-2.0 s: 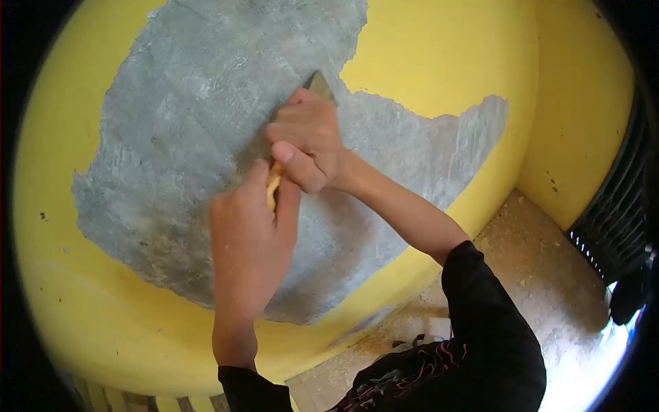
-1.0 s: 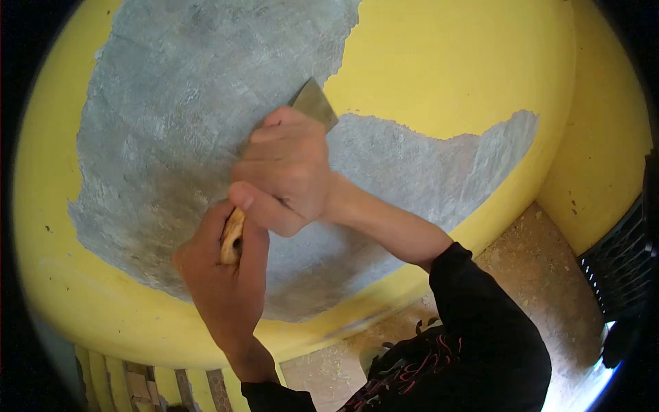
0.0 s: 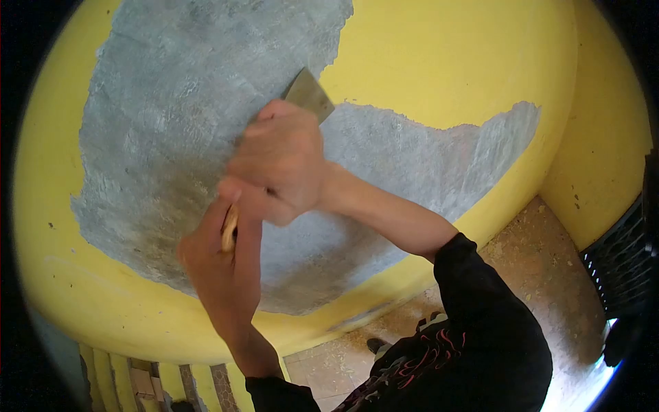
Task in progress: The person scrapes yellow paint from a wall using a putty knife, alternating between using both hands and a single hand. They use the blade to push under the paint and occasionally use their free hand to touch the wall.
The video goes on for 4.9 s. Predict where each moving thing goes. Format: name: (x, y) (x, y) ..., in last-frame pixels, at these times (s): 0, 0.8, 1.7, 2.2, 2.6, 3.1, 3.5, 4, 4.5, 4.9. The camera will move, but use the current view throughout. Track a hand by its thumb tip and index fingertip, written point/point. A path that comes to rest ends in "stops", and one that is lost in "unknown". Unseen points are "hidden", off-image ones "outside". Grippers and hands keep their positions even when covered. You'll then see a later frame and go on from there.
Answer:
putty knife with wooden handle: (307, 98) (320, 87) (340, 85) (332, 88) (328, 89) (329, 88) (309, 100) (303, 98) (300, 101) (300, 95)
left hand: (255, 204)/(245, 194) (262, 198)/(251, 186) (280, 196)/(273, 183) (284, 202)/(275, 190) (281, 195)/(270, 182) (288, 203)/(274, 189) (261, 208)/(259, 203) (237, 200)/(230, 191) (236, 206)/(230, 192) (231, 202)/(226, 197)
right hand: (231, 183)/(264, 182) (241, 180)/(280, 177) (261, 169)/(295, 169) (263, 173)/(295, 172) (256, 175)/(292, 172) (256, 186)/(292, 182) (242, 194)/(279, 184) (215, 186)/(255, 184) (209, 188)/(255, 185) (205, 187)/(252, 187)

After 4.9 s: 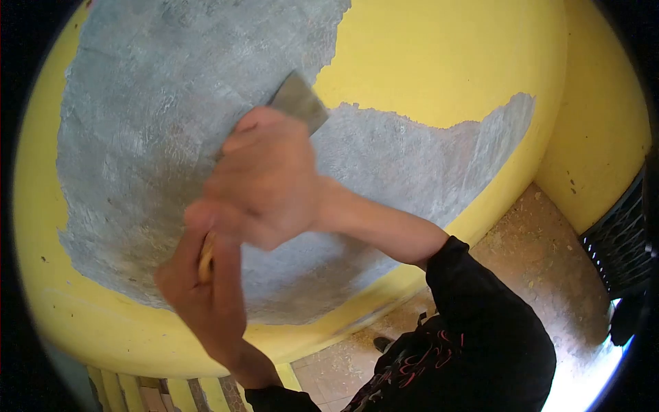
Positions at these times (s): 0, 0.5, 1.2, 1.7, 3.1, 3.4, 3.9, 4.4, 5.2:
putty knife with wooden handle: (297, 103) (291, 104) (286, 95) (277, 101) (296, 97) (290, 101) (320, 85) (328, 85) (285, 73)
left hand: (227, 233)/(221, 226) (219, 229)/(213, 211) (201, 212)/(197, 199) (192, 211)/(188, 196) (213, 222)/(204, 210) (210, 233)/(204, 216) (229, 217)/(222, 201) (238, 216)/(236, 206) (148, 156)/(157, 164)
right hand: (196, 222)/(249, 213) (200, 210)/(233, 205) (175, 191)/(226, 198) (170, 175)/(206, 189) (183, 201)/(234, 212) (192, 205)/(235, 209) (205, 205)/(259, 200) (208, 205)/(262, 198) (134, 106)/(180, 163)

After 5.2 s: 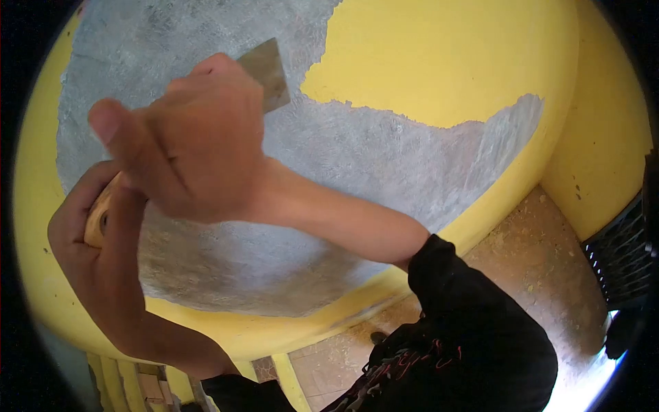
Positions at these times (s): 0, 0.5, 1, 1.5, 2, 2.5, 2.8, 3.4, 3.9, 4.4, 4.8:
putty knife with wooden handle: (265, 75) (274, 74) (285, 80) (309, 98) (414, 232) (447, 266) (417, 267) (284, 185) (258, 169) stops
left hand: (132, 165)/(143, 170) (155, 176)/(157, 176) (175, 203)/(165, 187) (222, 227)/(211, 206) (396, 266)/(390, 257) (420, 312)/(416, 285) (384, 322)/(388, 310) (366, 319)/(373, 314) (366, 309)/(373, 304) (370, 316)/(375, 311) (364, 319)/(371, 313)
right hand: (112, 123)/(164, 169) (142, 118)/(184, 164) (155, 149)/(204, 182) (211, 178)/(230, 195) (434, 272)/(427, 271) (433, 284)/(429, 278) (411, 295)/(434, 269) (302, 250)/(307, 204) (265, 226)/(281, 180) (262, 228)/(284, 179) (264, 230)/(284, 186)

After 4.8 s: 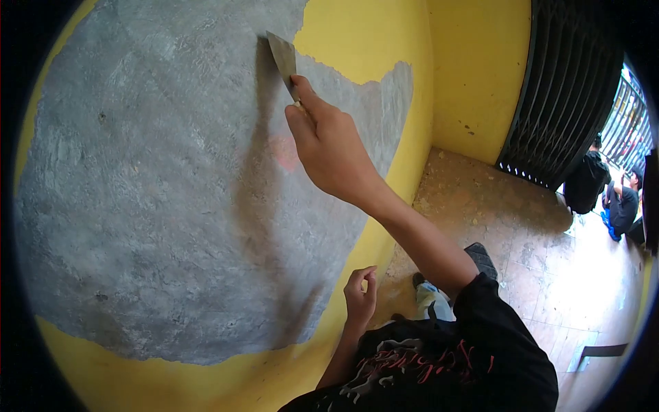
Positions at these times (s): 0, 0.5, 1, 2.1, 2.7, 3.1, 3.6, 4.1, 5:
putty knife with wooden handle: (287, 71) (291, 73) (295, 72) (300, 64) (298, 73) stops
left hand: (374, 274)/(375, 267) (380, 278)/(381, 273) (382, 274)/(383, 268) (393, 279)/(393, 274) (392, 272)/(393, 267) (392, 268)/(393, 264) unknown
right hand: (298, 116)/(300, 92) (303, 114)/(304, 96) (309, 104)/(305, 98) (314, 94)/(310, 81) (311, 116)/(309, 98) (306, 97)/(304, 82) (308, 95)/(306, 83) (307, 105)/(304, 90) (316, 98)/(310, 83)

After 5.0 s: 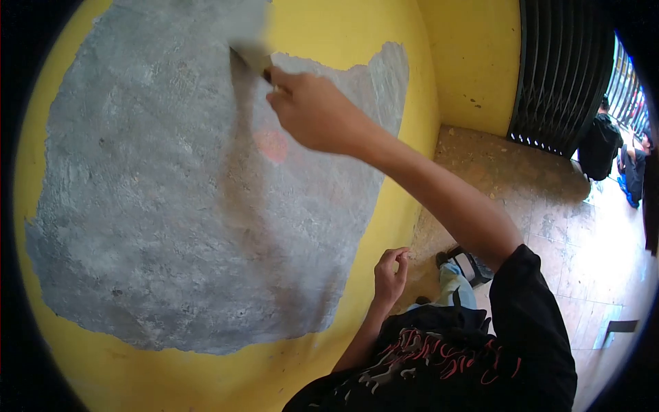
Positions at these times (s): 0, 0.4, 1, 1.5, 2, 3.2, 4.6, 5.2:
putty knife with wooden handle: (262, 67) (264, 57) (259, 62) (263, 54) (263, 52) (261, 52) (265, 40) (267, 54)
right hand: (282, 90)/(280, 77) (276, 83)/(277, 69) (277, 90)/(277, 81) (275, 81)/(274, 74) (274, 87)/(275, 76) (273, 91)/(275, 76) (273, 71)/(271, 64) (275, 80)/(272, 66)

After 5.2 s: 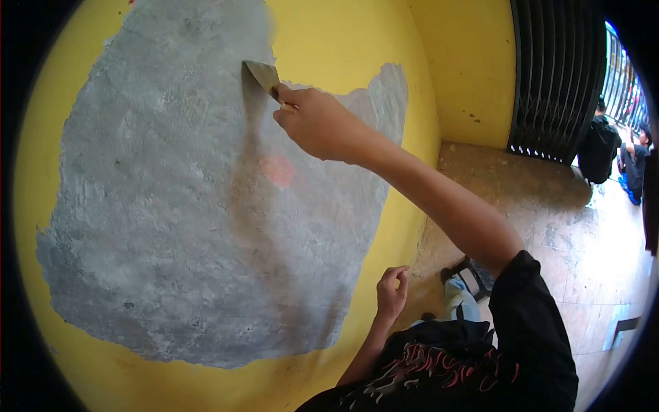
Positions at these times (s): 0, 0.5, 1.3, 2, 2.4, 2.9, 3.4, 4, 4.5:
putty knife with wooden handle: (271, 83) (270, 79) (288, 57) (270, 71) (269, 71) (269, 70) (269, 70) (267, 55) (275, 60)
left hand: (406, 270)/(407, 265) (406, 271)/(407, 267) (408, 274)/(407, 270) (405, 273)/(405, 270) (402, 271)/(403, 266) (405, 275)/(405, 271) (405, 274)/(406, 270) (407, 274)/(406, 271) (312, 193)/(310, 179)
right hand: (279, 109)/(276, 94) (282, 107)/(280, 81) (291, 88)/(288, 78) (278, 93)/(278, 86) (273, 96)/(271, 80) (276, 91)/(270, 76) (276, 96)/(270, 80) (277, 84)/(274, 77) (282, 89)/(279, 82)

